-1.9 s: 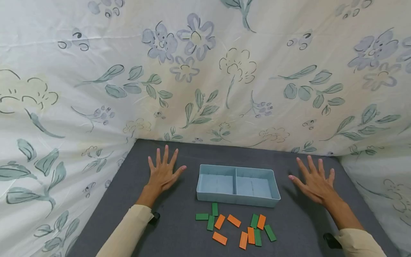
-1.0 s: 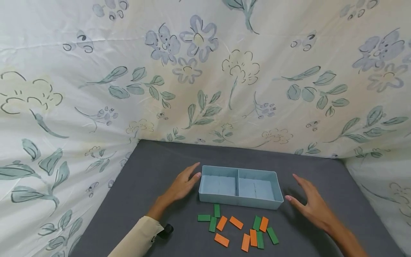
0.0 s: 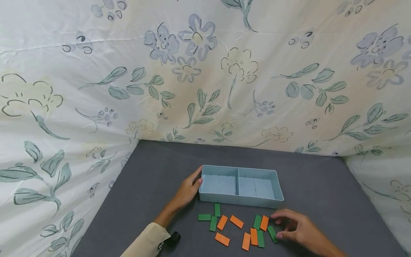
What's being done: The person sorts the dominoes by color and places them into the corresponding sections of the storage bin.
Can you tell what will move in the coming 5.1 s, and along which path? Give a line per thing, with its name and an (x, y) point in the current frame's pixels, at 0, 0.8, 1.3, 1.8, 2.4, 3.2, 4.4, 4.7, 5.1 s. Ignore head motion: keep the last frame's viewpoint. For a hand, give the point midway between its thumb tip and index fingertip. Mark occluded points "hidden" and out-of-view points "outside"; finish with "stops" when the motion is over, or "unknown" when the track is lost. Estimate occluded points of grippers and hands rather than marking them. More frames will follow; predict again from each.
green domino: (273, 234) (273, 234) (272, 233) (266, 224) (247, 204) (228, 191) (216, 181) (214, 181) (211, 179)
right hand: (275, 226) (273, 237) (271, 234) (267, 223) (248, 205) (229, 192) (217, 182) (214, 181) (211, 181)

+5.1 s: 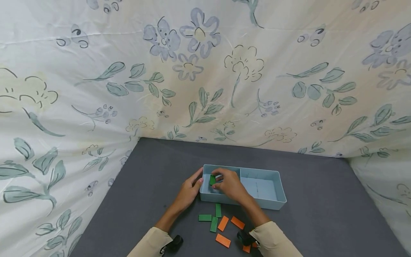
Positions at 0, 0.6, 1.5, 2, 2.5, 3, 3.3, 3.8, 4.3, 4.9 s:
right hand: (212, 181) (211, 181) (211, 179) (219, 181) (234, 190) (248, 201) (253, 208) (259, 222) (262, 233) (262, 240)

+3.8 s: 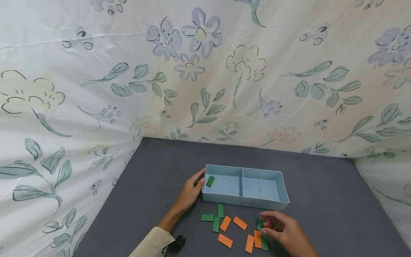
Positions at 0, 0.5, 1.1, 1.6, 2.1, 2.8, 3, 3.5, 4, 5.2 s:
green domino: (265, 243) (265, 243) (264, 242) (264, 242) (263, 238) (252, 219) (247, 212) (238, 198) (229, 187) (219, 179)
right hand: (262, 223) (264, 235) (265, 242) (264, 243) (262, 240) (252, 221) (249, 215) (240, 200) (231, 189) (221, 179)

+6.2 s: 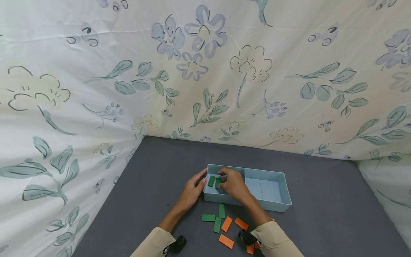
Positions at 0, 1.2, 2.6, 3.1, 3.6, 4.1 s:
right hand: (218, 181) (218, 180) (246, 198) (254, 211) (262, 219) (264, 226)

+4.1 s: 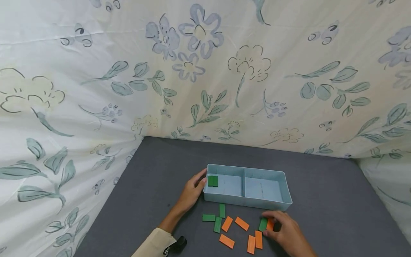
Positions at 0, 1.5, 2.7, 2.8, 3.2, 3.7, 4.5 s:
green domino: (263, 224) (258, 220) (238, 190) (235, 188) (229, 183) (224, 180) (220, 180)
right hand: (264, 226) (257, 221) (239, 190) (236, 188) (231, 183) (225, 179) (220, 179)

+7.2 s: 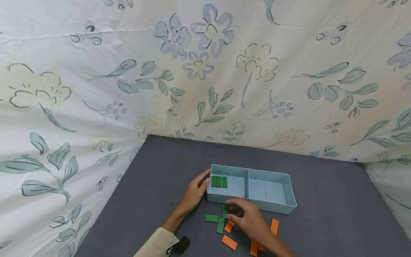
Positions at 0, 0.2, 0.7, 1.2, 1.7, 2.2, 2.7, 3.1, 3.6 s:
green domino: (225, 211) (225, 211) (225, 214) (223, 215) (222, 216) (223, 216) (225, 209) (226, 202) (224, 193)
right hand: (226, 210) (225, 213) (224, 215) (221, 217) (220, 218) (220, 217) (223, 208) (224, 201) (224, 194)

